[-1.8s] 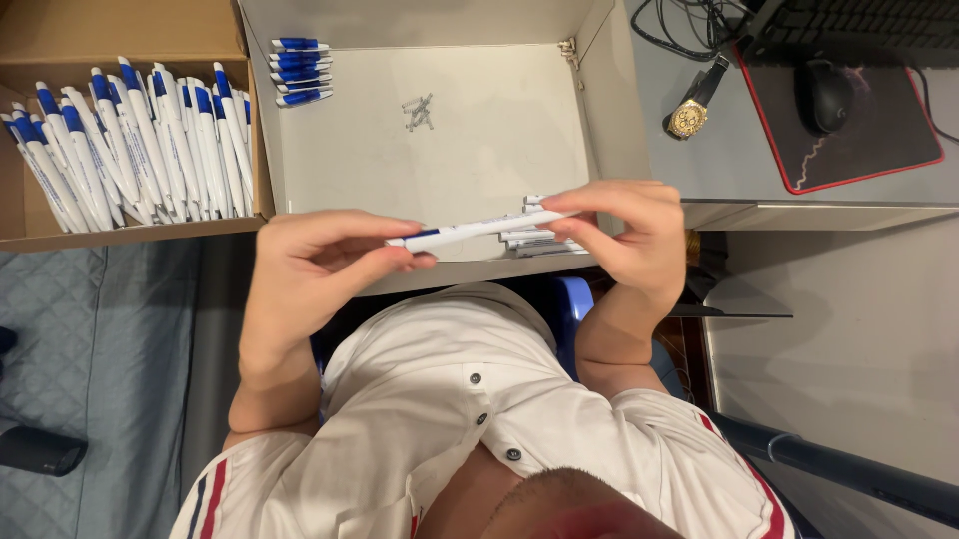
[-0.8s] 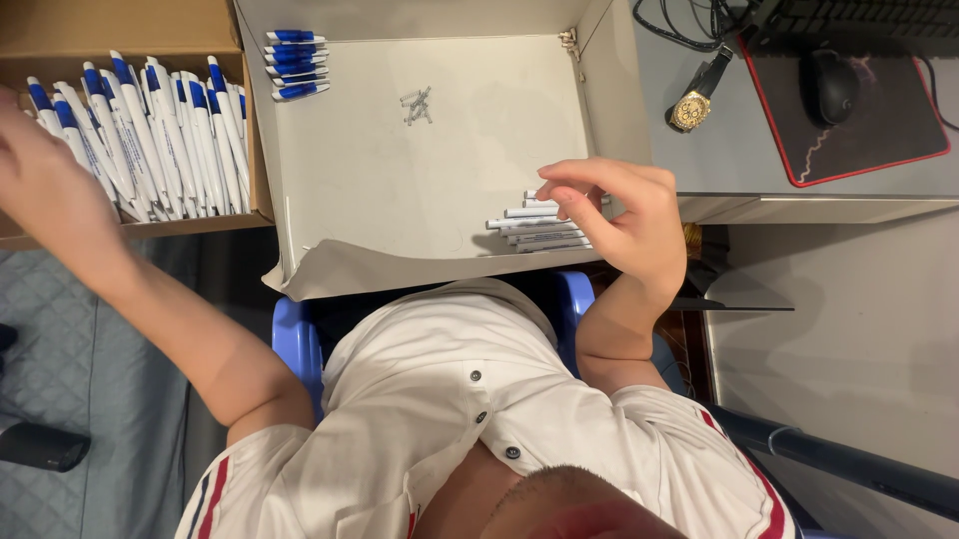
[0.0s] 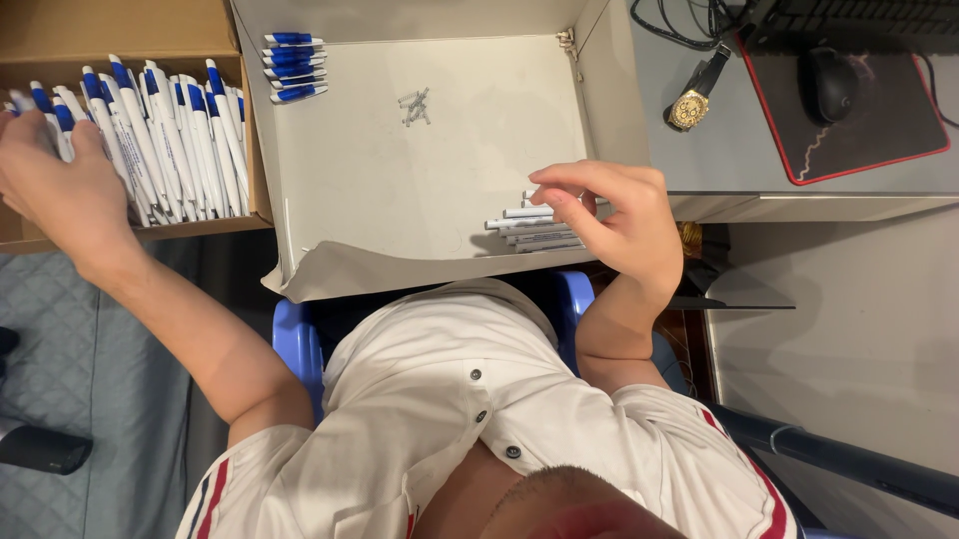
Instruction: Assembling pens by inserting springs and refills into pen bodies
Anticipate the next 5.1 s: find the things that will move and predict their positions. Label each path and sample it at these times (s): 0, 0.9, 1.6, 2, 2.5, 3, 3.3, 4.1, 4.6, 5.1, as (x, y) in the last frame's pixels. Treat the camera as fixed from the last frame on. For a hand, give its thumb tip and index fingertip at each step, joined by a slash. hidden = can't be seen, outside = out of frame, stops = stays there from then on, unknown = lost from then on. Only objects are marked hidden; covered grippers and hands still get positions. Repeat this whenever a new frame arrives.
thin white ink refill: hidden hidden hidden hidden hidden hidden (438, 229) (522, 190) (531, 174) (524, 171)
left hand: (81, 127)/(40, 113) (234, 143)/(284, 121) (381, 252)/(369, 250) (371, 257)/(368, 258) (358, 259)/(362, 269) (374, 249)/(371, 257) (434, 226)/(423, 224) (516, 172)/(513, 168) (490, 146)/(491, 136) (394, 102)/(399, 88)
right hand: (552, 184)/(538, 186) (581, 181)/(569, 191) (567, 183)/(562, 189) (565, 184)/(560, 188) (565, 186)/(560, 188) (566, 186)/(561, 189) (566, 186)/(561, 186) (537, 197)/(546, 192) (539, 189)/(552, 194) (541, 184)/(547, 198)

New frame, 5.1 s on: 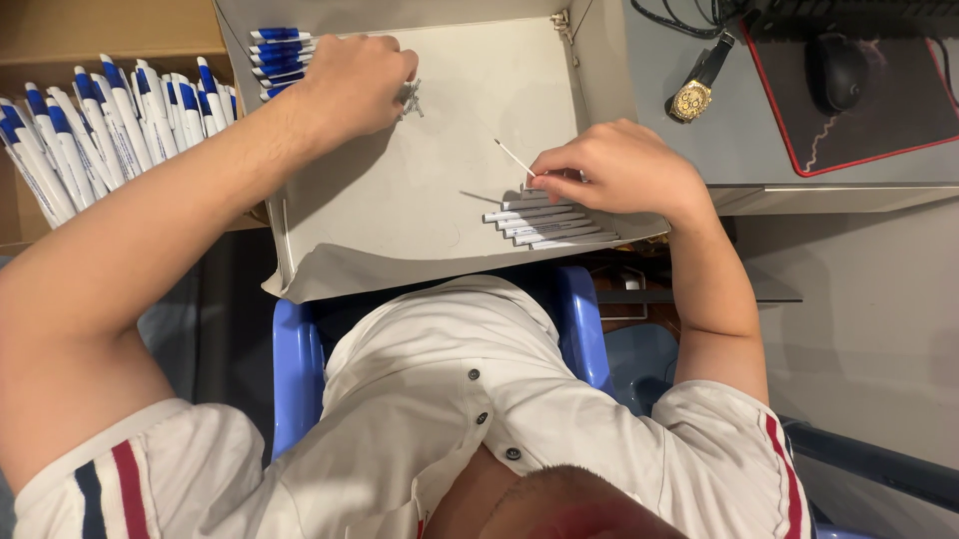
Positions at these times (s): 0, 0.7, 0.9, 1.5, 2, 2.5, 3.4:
thin white ink refill: (523, 166) (523, 169) (522, 168) (522, 169) (521, 168) (522, 169) (503, 201)
small metal spring: hidden (410, 86) hidden hidden hidden hidden (465, 191)
left hand: (392, 99)/(396, 84) (401, 94)/(402, 83) (390, 85)/(397, 67) (376, 92)/(392, 89) (368, 90)/(384, 84) (371, 70)/(374, 73) (457, 183)/(448, 188)
right hand: (540, 179)/(546, 194) (538, 181)/(546, 194) (537, 181)/(546, 195) (536, 180)/(547, 193) (536, 181)/(547, 195) (538, 183)/(545, 195) (538, 209)/(516, 199)

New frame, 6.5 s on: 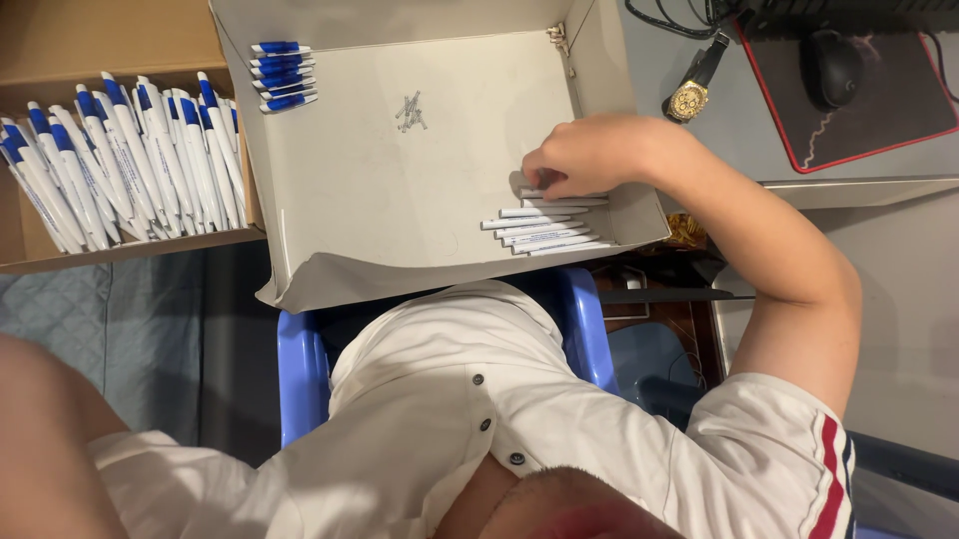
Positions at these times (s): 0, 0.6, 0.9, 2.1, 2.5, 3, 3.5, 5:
white pen barrel: (551, 193) (544, 182) (535, 146) (497, 202) (491, 205) (497, 207) (471, 218) (448, 218)
left hand: (127, 508)/(146, 501) outside (386, 434)/(348, 429) (456, 202)/(420, 207) (468, 202)/(448, 193) (465, 204)/(436, 208) (398, 180)/(417, 205) (406, 186)/(431, 199)
right hand: (555, 198)/(547, 189) (554, 185)/(546, 182) (545, 148)/(535, 139) (495, 201)/(474, 193) (488, 207)/(505, 204) (496, 168)/(497, 174) (580, 56)/(594, 72) (549, 70)/(553, 65)

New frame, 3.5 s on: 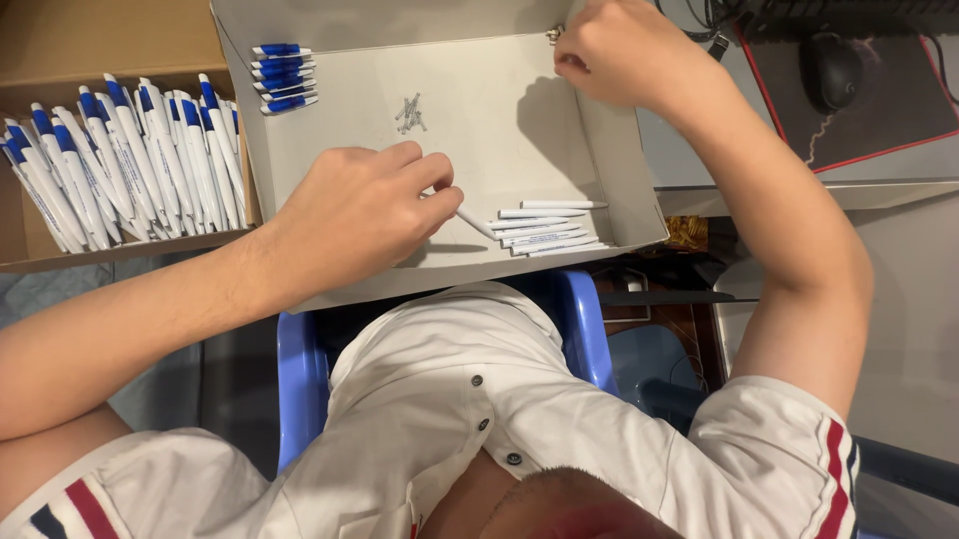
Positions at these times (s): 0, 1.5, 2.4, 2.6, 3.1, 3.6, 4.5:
white pen barrel: (469, 220) (447, 220) (457, 207) (452, 206) (446, 206) (447, 211) hidden
left hand: (397, 182)/(415, 208) (405, 189)/(429, 201) (447, 205)/(440, 210) (442, 210)/(441, 212) (441, 208)/(446, 213) (441, 211)/(443, 215) (244, 58)/(262, 69)
right hand: (579, 58)/(593, 74) (548, 72)/(551, 68) (487, 162)/(474, 165) (474, 195)/(468, 194) (466, 206)/(458, 211) (460, 201)/(459, 208) (463, 203)/(444, 189)

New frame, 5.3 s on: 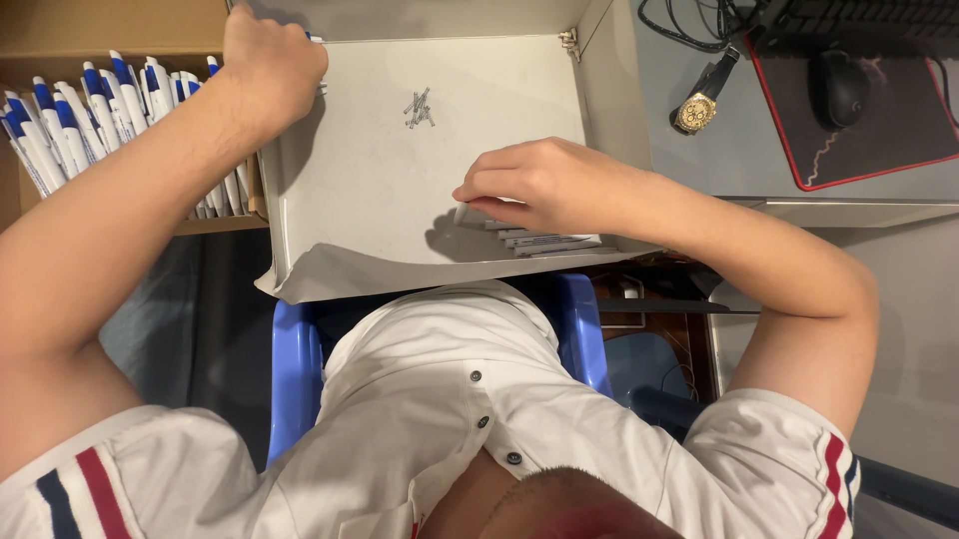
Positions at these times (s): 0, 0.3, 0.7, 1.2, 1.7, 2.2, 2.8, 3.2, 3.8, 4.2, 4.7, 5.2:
white pen barrel: (462, 213) (461, 211) (460, 212) (461, 214) (484, 203) (518, 191) (518, 185) (522, 193) (522, 197) (520, 197) stops
blue pen cap with white clip: hidden hidden hidden hidden (345, 97) (404, 131) (450, 183) (453, 193) stops
left hand: (272, 82)/(285, 93) (273, 84)/(288, 96) (275, 84)/(286, 97) (285, 92)/(288, 97) (330, 103)/(316, 90) (391, 128)/(378, 120) (445, 185)/(444, 170) (449, 193)/(453, 176) stops
right hand: (473, 205)/(465, 198) (475, 203)/(459, 191) (473, 203)/(448, 190) (476, 208)/(453, 201) (486, 185)/(470, 179) (513, 155)/(475, 154) (494, 183)/(468, 168) (487, 196)/(479, 178) (489, 193)/(483, 179) (488, 192)/(483, 180) (482, 200)/(486, 183) (479, 202)/(488, 186)

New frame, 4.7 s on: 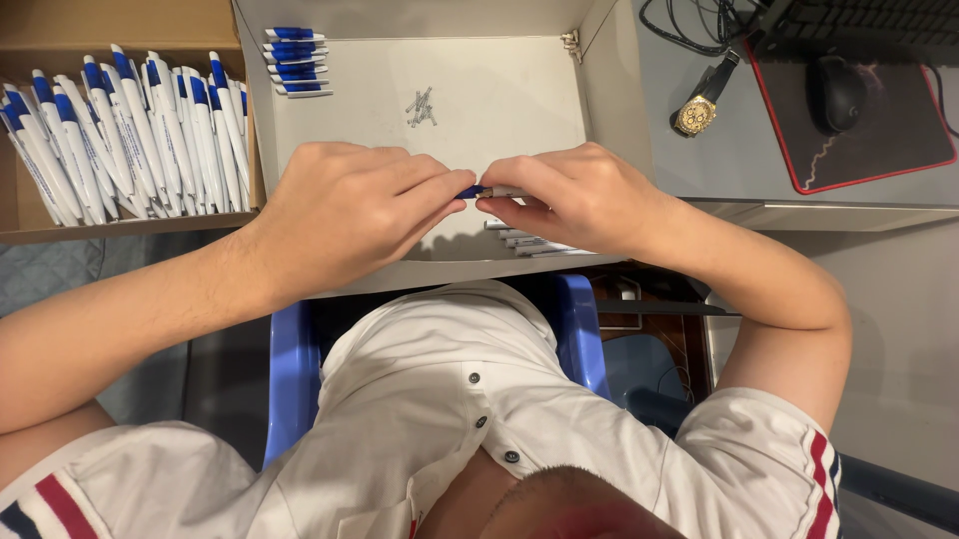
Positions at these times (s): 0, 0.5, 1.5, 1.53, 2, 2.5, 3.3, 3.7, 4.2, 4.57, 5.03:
white pen barrel: (521, 195) (518, 196) (519, 184) (519, 184) (518, 179) (512, 184) (517, 195) (522, 199) (524, 204) (501, 183) (502, 195)
blue pen cap with white clip: (468, 192) (466, 192) (471, 181) (471, 181) (467, 176) (470, 183) (475, 194) (480, 198) (456, 190) (410, 188) (396, 205)
left hand: (460, 192)/(457, 180) (457, 190)/(456, 180) (457, 184)/(456, 170) (456, 184)/(455, 170) (453, 181)/(453, 165) (458, 185)/(454, 173) (424, 185)/(443, 198) (435, 187)/(445, 206) (459, 190)/(468, 193) (420, 191)/(429, 171) (428, 207)/(421, 188)
right hand: (486, 200)/(491, 184) (484, 203)/(493, 187) (492, 182)/(499, 173) (491, 183)/(499, 174) (492, 179)/(503, 171) (488, 185)/(498, 177) (485, 204)/(495, 174) (478, 208)/(495, 168) (485, 213)/(480, 161) (549, 193)/(546, 166) (554, 191)/(548, 185)

